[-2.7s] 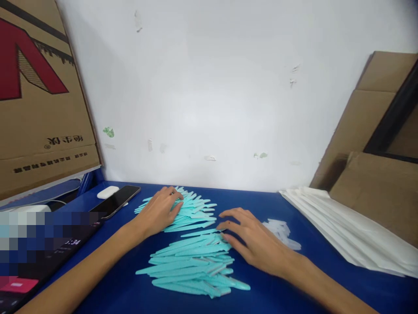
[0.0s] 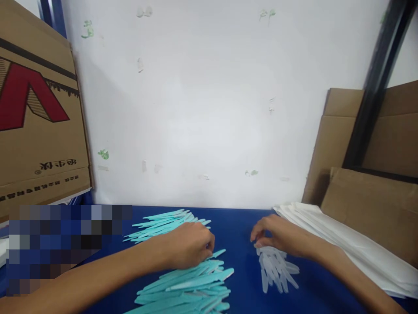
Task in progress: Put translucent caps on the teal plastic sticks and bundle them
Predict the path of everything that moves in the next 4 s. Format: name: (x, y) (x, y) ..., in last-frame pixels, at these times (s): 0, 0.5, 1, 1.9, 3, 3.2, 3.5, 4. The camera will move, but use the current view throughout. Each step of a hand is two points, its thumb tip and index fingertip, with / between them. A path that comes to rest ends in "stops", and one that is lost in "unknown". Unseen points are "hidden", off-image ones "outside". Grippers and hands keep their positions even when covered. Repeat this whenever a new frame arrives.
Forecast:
teal plastic stick: hidden hidden hidden (194, 256) (195, 255) (198, 259) (200, 260) (202, 271)
translucent cap: hidden hidden (259, 249) (257, 248) (225, 254) (225, 253) (224, 256) (216, 271)
left hand: (208, 253)/(210, 260) (205, 249)/(204, 257) (199, 249)/(201, 257) (179, 265)/(184, 273) (188, 258)/(196, 249) (188, 260)/(196, 264) (192, 263)/(198, 265) (195, 278)/(211, 272)
right hand: (256, 244)/(253, 243) (262, 243)/(257, 248) (261, 249)/(254, 252) (261, 249)/(260, 249) (231, 262)/(221, 256) (232, 260)/(222, 254) (231, 261)/(222, 256) (225, 278)/(213, 271)

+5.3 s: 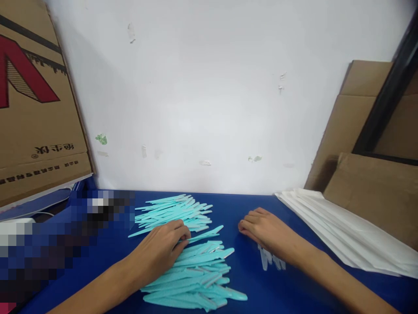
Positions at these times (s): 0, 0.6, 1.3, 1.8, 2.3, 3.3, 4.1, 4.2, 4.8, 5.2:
teal plastic stick: (195, 238) (198, 233) (200, 232) (165, 211) hidden hidden hidden hidden hidden hidden
teal plastic stick: (199, 237) (199, 237) (199, 237) (199, 237) (198, 235) (210, 229) (167, 213) (167, 214) hidden hidden
translucent cap: (243, 229) (235, 223) (224, 230) hidden hidden hidden hidden hidden hidden hidden
translucent cap: hidden hidden hidden (257, 236) (243, 227) (237, 226) hidden hidden hidden hidden
translucent cap: hidden hidden hidden hidden hidden hidden hidden hidden (259, 232) (251, 230)
left hand: (185, 239)/(189, 242) (188, 234)/(192, 237) (190, 231)/(194, 233) (171, 215)/(177, 214) (185, 239)/(187, 244) (187, 233)/(192, 234) (175, 217)/(180, 220) (176, 218)/(181, 220) (191, 253)/(195, 250) (191, 247)/(193, 251)
right hand: (242, 230)/(245, 234) (238, 219)/(233, 221) (228, 235)/(221, 228) (252, 232)/(252, 232) (243, 229)/(241, 231) (239, 227)/(236, 228) (239, 224)/(232, 220) (239, 224)/(232, 221) (259, 231)/(257, 233) (250, 227)/(252, 232)

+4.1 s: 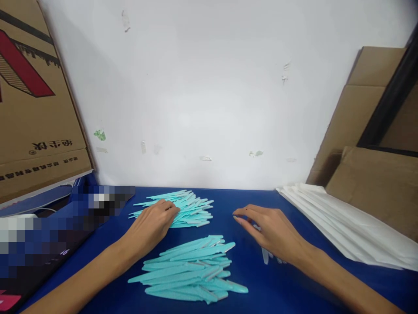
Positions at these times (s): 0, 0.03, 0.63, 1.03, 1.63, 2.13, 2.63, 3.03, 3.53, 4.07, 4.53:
teal plastic stick: hidden hidden (188, 244) (189, 242) (198, 235) (200, 232) (202, 233) (202, 234) (205, 238) (164, 204) hidden
translucent cap: hidden hidden (260, 227) (252, 225) (228, 231) (228, 231) (230, 227) (228, 234) (218, 239) hidden hidden
left hand: (175, 212)/(180, 215) (177, 213)/(181, 215) (191, 248)/(196, 244) (191, 241)/(194, 246) (194, 236)/(202, 234) (195, 234)/(203, 230) (196, 236)/(206, 230) (197, 237)/(206, 231) (199, 243)/(210, 237) (172, 209)/(179, 204) (193, 250)/(196, 242)
right hand: (240, 219)/(233, 215) (240, 219)/(233, 216) (260, 225)/(259, 228) (251, 222)/(253, 226) (234, 236)/(225, 231) (236, 236)/(225, 230) (239, 235)/(227, 227) (239, 237)/(226, 233) (230, 246)/(219, 238) (244, 221)/(233, 216) (254, 228)/(251, 230)

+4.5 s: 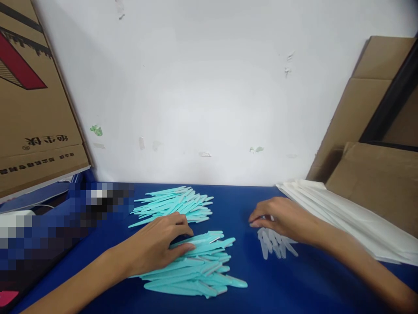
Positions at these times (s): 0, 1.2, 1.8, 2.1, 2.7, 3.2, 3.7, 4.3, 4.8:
teal plastic stick: (191, 240) (199, 236) (207, 226) (205, 232) (160, 201) hidden hidden hidden hidden
teal plastic stick: hidden hidden hidden hidden (186, 243) (186, 243) (187, 235) (202, 233) (199, 226)
translucent cap: (256, 224) (238, 223) (236, 227) (228, 233) hidden hidden hidden hidden hidden
translucent cap: hidden hidden hidden hidden (263, 249) (263, 249) (246, 234) (225, 234) (216, 223)
left hand: (192, 246)/(195, 238) (192, 233)/(196, 236) (187, 225)/(190, 228) (193, 231)/(194, 234) (172, 205)/(171, 209) (190, 247)/(194, 242) (191, 232)/(190, 237) (186, 234)/(207, 230) (190, 227)/(202, 222)
right hand: (254, 224)/(251, 226) (242, 223)/(234, 222) (238, 230)/(233, 227) (234, 237)/(227, 232) (241, 219)/(233, 218) (262, 250)/(256, 236) (246, 233)/(247, 235) (229, 238)/(220, 232) (229, 235)/(218, 222)

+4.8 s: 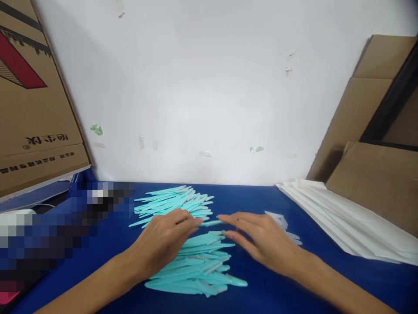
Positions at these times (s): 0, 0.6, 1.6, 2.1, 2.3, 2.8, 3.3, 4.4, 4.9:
teal plastic stick: (199, 225) (166, 204) hidden hidden hidden hidden hidden hidden hidden
teal plastic stick: hidden (187, 241) (190, 240) (195, 226) (196, 226) (196, 226) (198, 225) (203, 234) (158, 196)
translucent cap: hidden hidden (263, 227) (267, 235) (264, 233) (252, 219) (230, 220) (225, 234) hidden
left hand: (190, 227)/(202, 221) (174, 208)/(182, 205) (191, 241)/(191, 245) (189, 228)/(189, 232) (189, 227)/(193, 228) (192, 230)/(197, 226) (192, 229)/(199, 226) (191, 237)/(205, 235) (163, 201)/(168, 198)
right hand: (229, 234)/(218, 221) (241, 216)/(232, 213) (262, 225)/(266, 228) (269, 233)/(268, 234) (264, 231)/(264, 233) (247, 217)/(251, 222) (233, 220)/(233, 222) (226, 239)/(218, 233) (249, 206)/(243, 205)

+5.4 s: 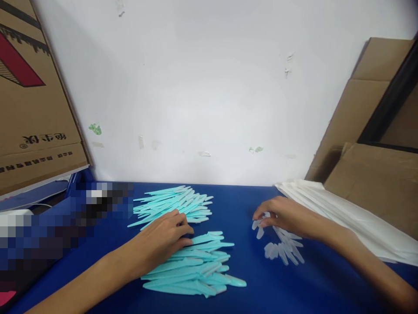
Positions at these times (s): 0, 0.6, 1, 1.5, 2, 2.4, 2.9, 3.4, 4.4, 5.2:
teal plastic stick: (193, 240) (194, 237) (202, 228) (203, 230) (204, 234) (161, 202) hidden hidden hidden hidden
teal plastic stick: hidden hidden (195, 238) (195, 238) (195, 238) (195, 238) (193, 238) (192, 234) (195, 228) (200, 224)
translucent cap: (257, 223) (248, 212) (234, 216) (230, 221) (225, 229) hidden hidden hidden hidden hidden
translucent cap: (260, 233) (260, 233) (260, 233) (260, 233) (260, 233) (260, 233) (260, 235) (260, 236) (258, 236) (231, 216)
left hand: (189, 238)/(193, 237) (188, 237)/(187, 242) (191, 232)/(192, 235) (192, 232)/(195, 235) (193, 234)/(199, 235) (171, 204)/(173, 206) (190, 240)/(191, 239) (186, 234)/(185, 240) (189, 227)/(192, 232) (190, 227)/(195, 227)
right hand: (258, 223)/(254, 223) (249, 212)/(242, 211) (236, 212)/(239, 210) (233, 218)/(242, 218) (226, 229)/(233, 230) (243, 211)/(239, 212) (258, 236)/(260, 237) (245, 220)/(235, 222) (257, 240)/(257, 234) (233, 214)/(239, 214)

